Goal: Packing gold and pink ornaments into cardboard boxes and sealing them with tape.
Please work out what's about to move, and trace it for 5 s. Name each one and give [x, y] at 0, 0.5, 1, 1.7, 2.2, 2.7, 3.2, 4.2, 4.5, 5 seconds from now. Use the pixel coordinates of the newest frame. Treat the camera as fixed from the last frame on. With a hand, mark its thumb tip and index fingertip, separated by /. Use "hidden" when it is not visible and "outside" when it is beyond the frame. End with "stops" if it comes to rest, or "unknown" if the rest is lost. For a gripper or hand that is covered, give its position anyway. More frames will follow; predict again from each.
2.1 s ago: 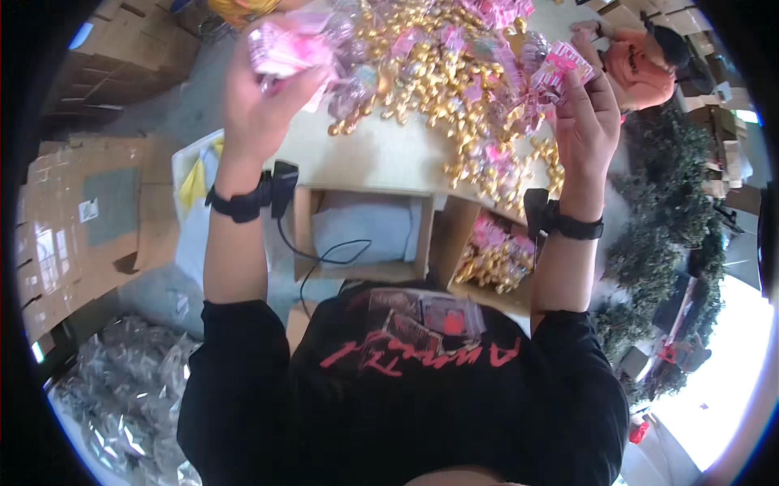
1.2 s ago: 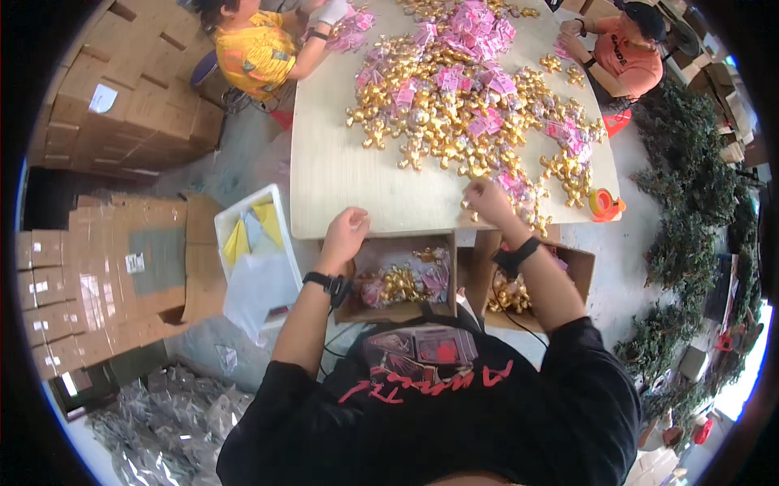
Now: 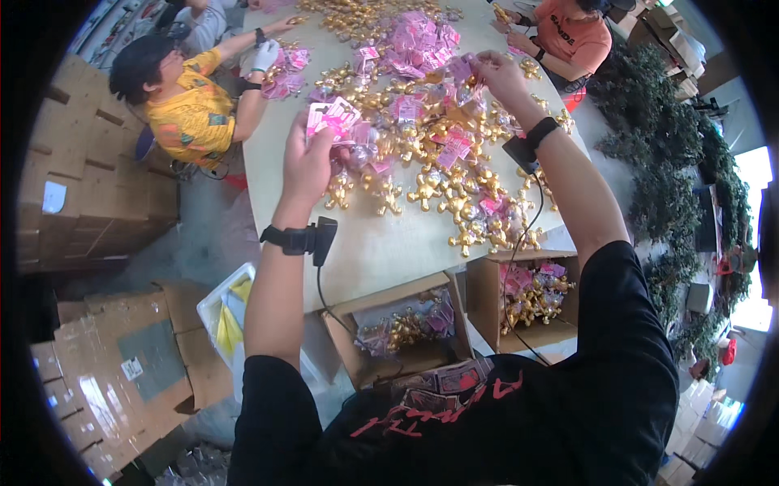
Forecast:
bunch of pink-tagged gold ornaments: [344, 140] [353, 327] [391, 332] hidden hidden hidden hidden hidden hidden hidden
bunch of pink-tagged gold ornaments: [467, 79] [458, 267] [431, 324] hidden hidden hidden hidden hidden hidden hidden
left hand: [330, 130]/[330, 115] [317, 331]/[310, 311] [357, 343]/[337, 332] [403, 348]/[369, 330] [400, 347]/[369, 319] [351, 364]/[347, 365] [353, 372]/[348, 370] [403, 349]/[379, 315] [403, 355]/[379, 318] [385, 349]/[367, 337]
right hand: [470, 60]/[474, 63] [487, 250]/[476, 240] [453, 309]/[460, 292] [416, 349]/[430, 308] [440, 342]/[449, 309] [469, 329]/[474, 326] [462, 335]/[466, 333] [421, 359]/[423, 324] [419, 362]/[424, 332] [441, 316]/[459, 301]

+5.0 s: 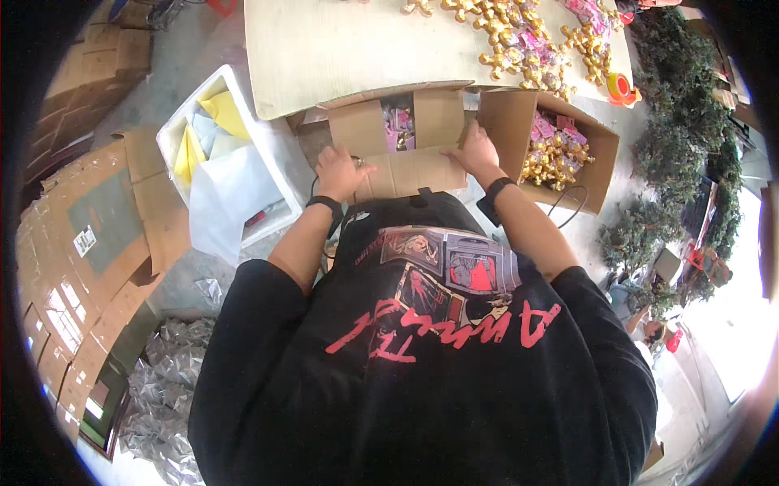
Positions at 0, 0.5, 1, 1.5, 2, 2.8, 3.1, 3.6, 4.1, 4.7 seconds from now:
cardboard box: [399, 142] [397, 149] [400, 147] [398, 149] [397, 146] [399, 143] [402, 143] [383, 153] [394, 146] [392, 140]
orange tape dispenser: [622, 89] [622, 89] [622, 89] [622, 89] [622, 89] [622, 89] [622, 89] [606, 89] [411, 149] [399, 153]
left hand: [376, 174]/[354, 158] [344, 177]/[330, 169] [348, 154]/[343, 156] [367, 95]/[336, 56] [394, 198]/[376, 142] [393, 198]/[374, 141] [381, 195]/[360, 144] [358, 172]/[321, 155] [355, 146]/[320, 137] [366, 151]/[348, 139]
right hand: [447, 144]/[469, 133] [436, 151]/[458, 153] [439, 154]/[462, 141] [440, 153]/[447, 155] [442, 149]/[456, 175] [586, 105]/[576, 115] [630, 102]/[625, 111] [605, 91]/[601, 87] [435, 173]/[412, 126] [430, 161]/[399, 143]

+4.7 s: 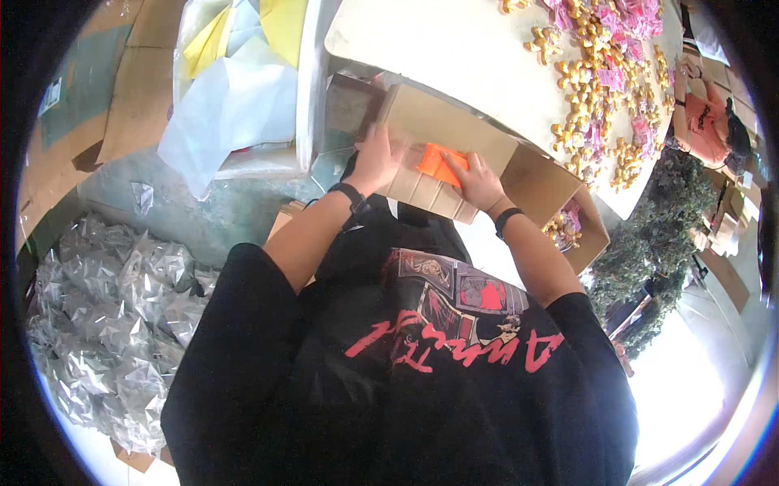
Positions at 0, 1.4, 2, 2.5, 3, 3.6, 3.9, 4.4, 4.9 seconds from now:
cardboard box: [441, 148] [443, 150] [425, 154] [426, 152] [425, 157] [438, 165] [448, 175] stops
orange tape dispenser: [443, 165] [426, 165] [512, 212] [486, 187] [504, 167] [446, 226] [412, 242] [385, 238] [375, 246]
left hand: [405, 142]/[392, 119] [384, 119]/[377, 118] [356, 107]/[355, 116] [352, 107]/[352, 115] [359, 140]/[352, 161] [375, 151]/[371, 171] [400, 184]/[396, 192] [373, 133]/[370, 136] [388, 88]/[380, 85]
right hand: [457, 184]/[442, 153] [445, 192]/[427, 160] [521, 235]/[512, 205] [491, 196]/[492, 184] [497, 175]/[512, 160] [431, 227]/[461, 204] [397, 245]/[416, 219] [367, 254]/[392, 225] [360, 256]/[380, 233]

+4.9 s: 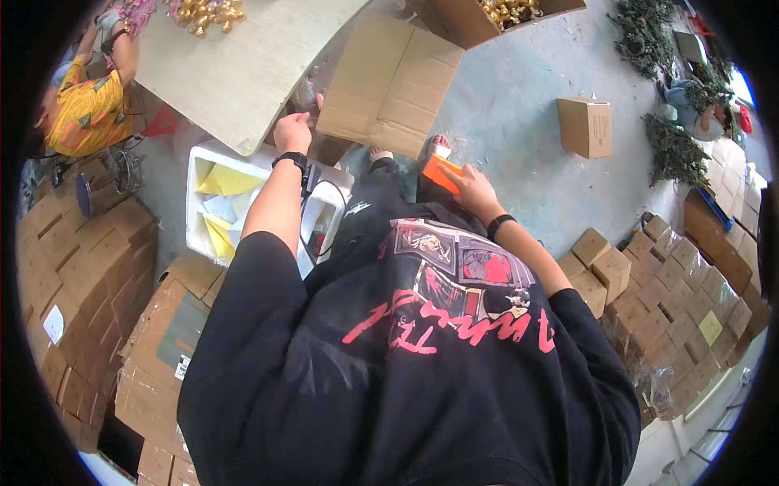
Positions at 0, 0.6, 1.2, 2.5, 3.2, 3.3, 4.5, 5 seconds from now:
cardboard box: [389, 85] [372, 90] [366, 83] [404, 84] [404, 84] [404, 84] [373, 82] [377, 73]
orange tape dispenser: [443, 175] [400, 174] [433, 119] [392, 177] [454, 184] [469, 170] [436, 137] [503, 148]
left hand: [308, 112]/[306, 117] [319, 98]/[310, 110] [357, 133]/[361, 142] [367, 111]/[367, 109] [416, 173]/[423, 175] [397, 170]/[401, 169] [412, 116]/[408, 120] [379, 116]/[390, 114]
right hand: [456, 192]/[440, 164] [406, 177]/[412, 170] [444, 121]/[443, 115] [401, 186]/[403, 163] [477, 204]/[452, 178] [491, 189]/[466, 167] [458, 145]/[443, 124] [496, 151]/[504, 140]

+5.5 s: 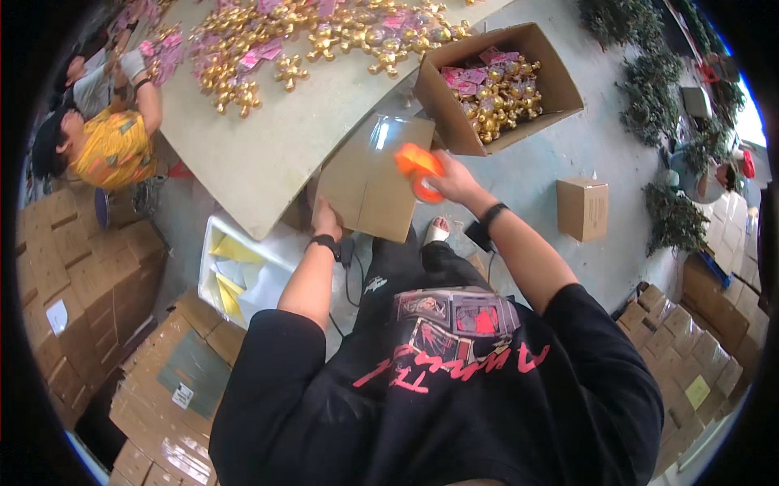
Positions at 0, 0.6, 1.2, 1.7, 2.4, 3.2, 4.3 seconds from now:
cardboard box: [374, 176] [385, 194] [470, 238] [579, 265] hidden hidden hidden
cardboard box: [497, 89] [497, 89] [497, 89] [497, 89] [497, 89] [489, 107] [490, 112]
orange tape dispenser: [421, 170] [416, 177] [474, 259] [534, 296] [565, 72] [528, 88] [513, 102]
left hand: [320, 193]/[325, 201] [320, 195]/[324, 206] [416, 197]/[400, 200] [551, 276]/[549, 265] [533, 101]/[530, 77] [498, 103]/[481, 76] [490, 144]/[464, 99]
right hand: [430, 179]/[433, 160] [421, 180]/[428, 169] [471, 259]/[475, 256] [534, 295]/[533, 293] [570, 78]/[568, 78] [540, 95]/[525, 89] [524, 108]/[517, 99]

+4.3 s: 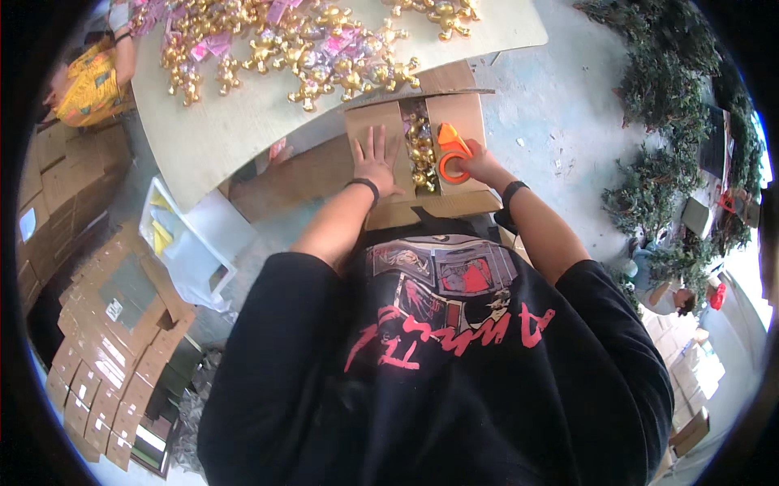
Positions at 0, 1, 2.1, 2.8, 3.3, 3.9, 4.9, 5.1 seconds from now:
cardboard box: [420, 158] [421, 137] [425, 145] [432, 139] [430, 130] stops
orange tape dispenser: [453, 154] [469, 96] [450, 145] [438, 157] [428, 154] [473, 137] [422, 143] [419, 146]
left hand: [402, 191]/[396, 137] [409, 167]/[391, 140] [384, 145]/[343, 137] [389, 148]/[365, 134] [404, 142]/[414, 139] [445, 130]/[459, 133] [344, 144]/[352, 147] [353, 146]/[355, 150]
right hand: [459, 167]/[462, 151] [483, 106]/[478, 79] [467, 145]/[461, 128] [451, 165]/[438, 136] [447, 164]/[418, 131] [489, 147]/[464, 111] [436, 154]/[414, 130] [439, 159]/[409, 137]

